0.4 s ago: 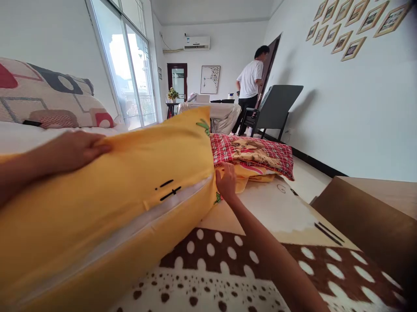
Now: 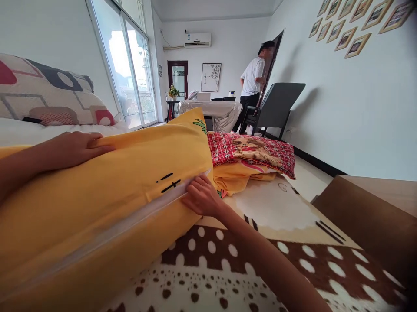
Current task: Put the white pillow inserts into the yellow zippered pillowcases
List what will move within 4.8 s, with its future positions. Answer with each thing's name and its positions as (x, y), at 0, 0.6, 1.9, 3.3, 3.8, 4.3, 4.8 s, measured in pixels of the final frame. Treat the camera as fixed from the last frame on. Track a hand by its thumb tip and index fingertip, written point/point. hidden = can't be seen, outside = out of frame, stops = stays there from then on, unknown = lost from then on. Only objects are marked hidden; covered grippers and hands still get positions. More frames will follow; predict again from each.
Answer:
pillow in yellow zippered pillowcase: (117, 208) (119, 201) (142, 186) (134, 189) (137, 185) (141, 184) (141, 185)
left hand: (118, 144)/(103, 148) (161, 178)/(161, 182) unknown
right hand: (183, 200)/(187, 196) (202, 209)/(203, 211) (215, 225)/(215, 227) (219, 204)/(218, 202) (228, 206)/(224, 205) (225, 197)/(220, 195) (222, 200)/(219, 201)

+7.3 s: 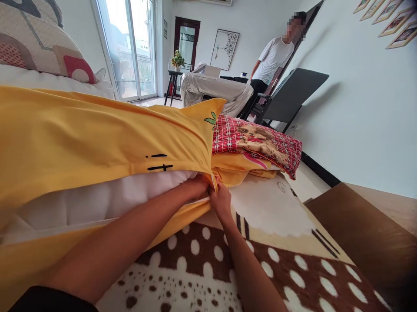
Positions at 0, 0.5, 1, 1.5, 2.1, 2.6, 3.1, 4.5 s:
pillow in yellow zippered pillowcase: (111, 169) (111, 169) (113, 170) (116, 167) (119, 167) (111, 170) (111, 175) (202, 153)
left hand: (211, 190)/(211, 185) (212, 192)/(213, 186) (211, 193)/(208, 191) (214, 187)/(213, 180) (216, 184)/(214, 181) (218, 185)/(215, 182) unknown
right hand: (210, 189)/(211, 189) (213, 184)/(210, 183) (209, 188)/(210, 192) (214, 189)/(212, 190) (213, 189)/(210, 191) (212, 192)/(212, 195) (216, 201)/(208, 197) (188, 213)/(181, 213)

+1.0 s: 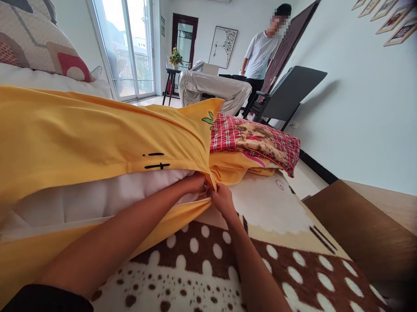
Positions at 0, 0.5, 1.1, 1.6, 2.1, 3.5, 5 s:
pillow in yellow zippered pillowcase: (111, 169) (114, 166) (117, 166) (109, 169) (108, 174) (200, 151) (186, 184)
left hand: (210, 191)/(207, 190) (213, 186)/(212, 179) (215, 183)/(213, 179) (217, 183)/(214, 181) unknown
right hand: (208, 187)/(209, 191) (213, 188)/(211, 189) (212, 187)/(209, 190) (211, 190)/(211, 194) (215, 200)/(207, 195) (186, 212)/(180, 212) unknown

